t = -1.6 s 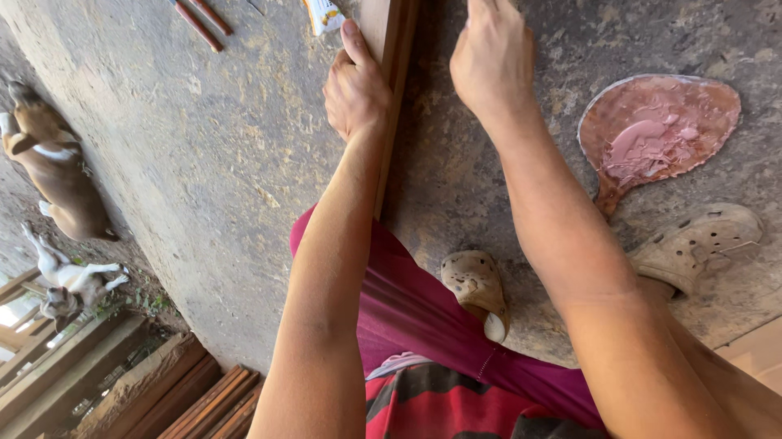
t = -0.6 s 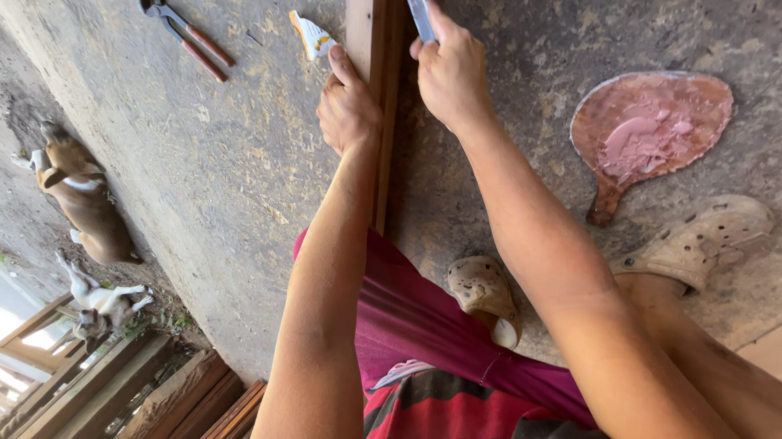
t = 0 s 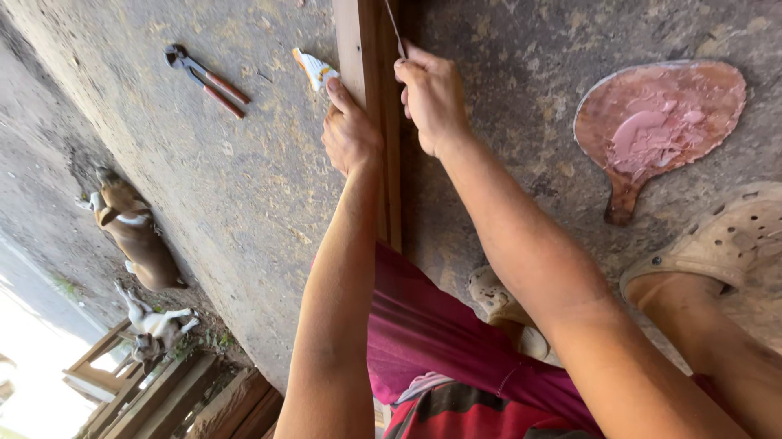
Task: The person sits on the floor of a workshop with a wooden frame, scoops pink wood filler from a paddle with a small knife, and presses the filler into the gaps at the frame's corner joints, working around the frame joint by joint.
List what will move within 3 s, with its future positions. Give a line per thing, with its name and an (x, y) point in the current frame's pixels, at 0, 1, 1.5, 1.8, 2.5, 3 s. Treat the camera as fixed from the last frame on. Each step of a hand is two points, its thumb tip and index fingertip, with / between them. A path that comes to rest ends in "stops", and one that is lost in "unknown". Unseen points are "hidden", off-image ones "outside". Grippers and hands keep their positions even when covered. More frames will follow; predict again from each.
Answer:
small knife with dark handle: (397, 34) (370, 34) (399, 32) (394, 31) (405, 39) (443, 85)
right hand: (400, 67)/(390, 46) (370, 62)/(354, 35) (401, 57)/(385, 33) (396, 55)/(379, 29) (414, 67)/(398, 35) (475, 104)/(452, 77)

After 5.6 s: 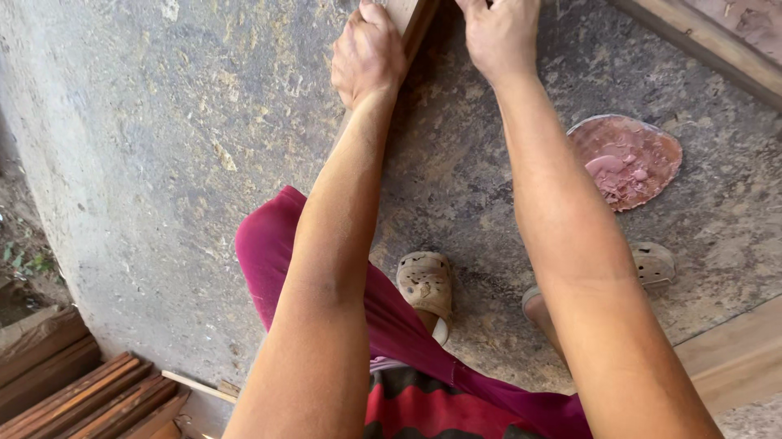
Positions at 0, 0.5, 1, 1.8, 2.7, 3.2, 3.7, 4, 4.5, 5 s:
small knife with dark handle: hidden (497, 26) hidden hidden (481, 32) (427, 36) outside outside (463, 35) outside
left hand: (361, 4)/(370, 18) (365, 0)/(371, 13) (366, 1)/(372, 13) (366, 5)/(377, 16) (365, 7)/(372, 19) (356, 13)/(372, 35) (366, 14)/(368, 24) stops

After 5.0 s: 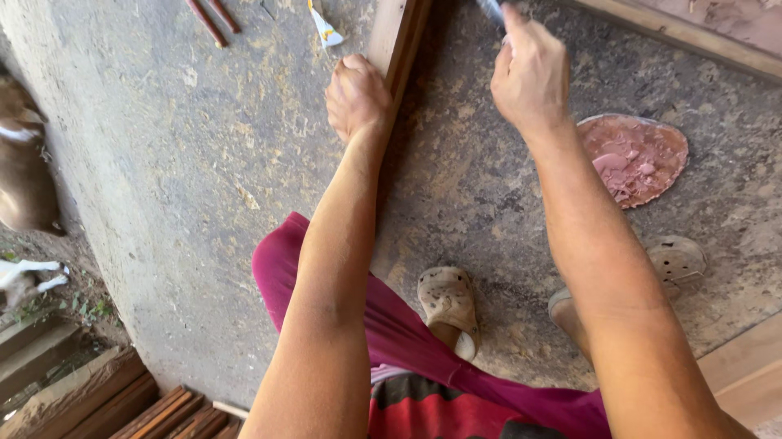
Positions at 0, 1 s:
small knife with dark handle: (492, 11) (448, 42)
right hand: (509, 38)/outside (459, 72)/(451, 65)

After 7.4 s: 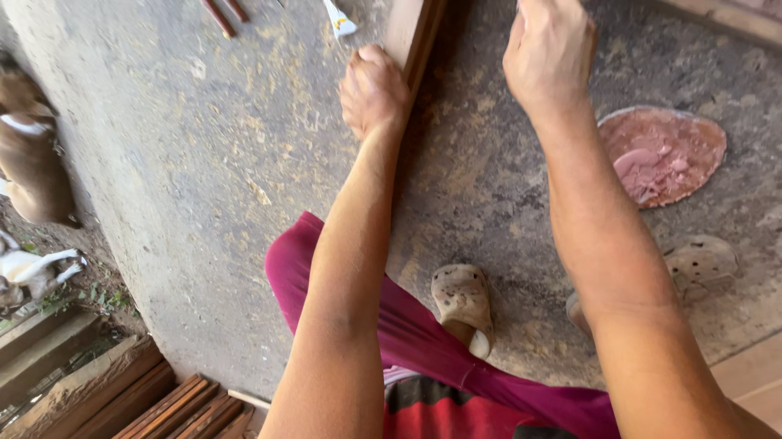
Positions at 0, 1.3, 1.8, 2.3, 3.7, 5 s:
small knife with dark handle: hidden hidden (512, 1) (514, 1) (496, 26) (440, 27)
right hand: (531, 21)/(520, 0) (528, 13)/outside (531, 23)/(523, 2) (534, 21)/(525, 7) (503, 20)/(496, 7) (444, 50)/(445, 11)

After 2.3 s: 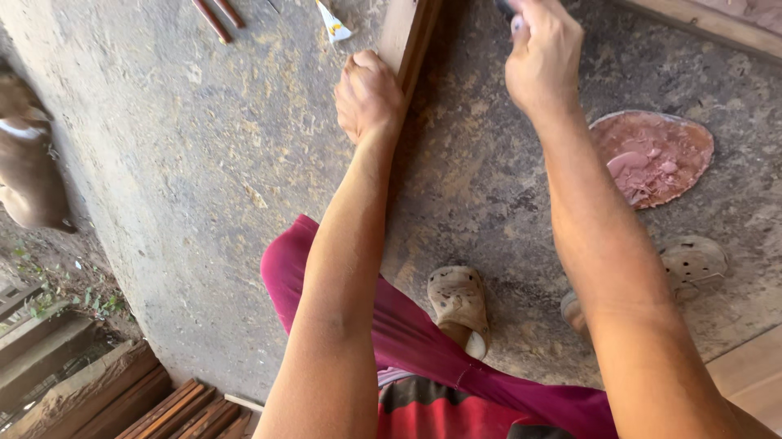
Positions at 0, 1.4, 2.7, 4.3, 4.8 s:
small knife with dark handle: (506, 7) (488, 32) (433, 33) (487, 26) hidden
right hand: (525, 27)/(517, 14) (495, 26)/(488, 13) (438, 56)/(439, 17) (507, 28)/(492, 36) unknown

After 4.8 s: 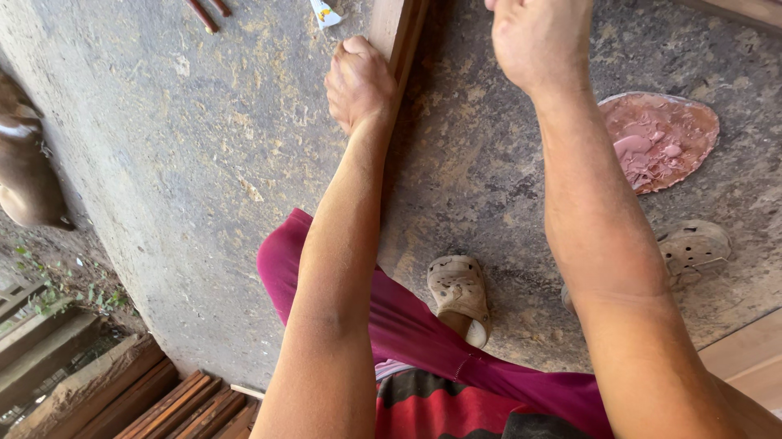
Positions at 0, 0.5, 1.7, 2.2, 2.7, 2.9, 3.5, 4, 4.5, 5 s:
small knife with dark handle: hidden hidden hidden hidden hidden hidden outside (683, 124) (660, 215) (649, 196)
left hand: (348, 43)/(359, 47) (348, 44)/(363, 51) (350, 40)/(361, 47) (350, 39)/(358, 44) (349, 43)/(359, 46) (347, 40)/(358, 46) (347, 39)/(363, 49) (339, 41)/(339, 51) (318, 33)/(309, 44) (313, 32)/(301, 40)

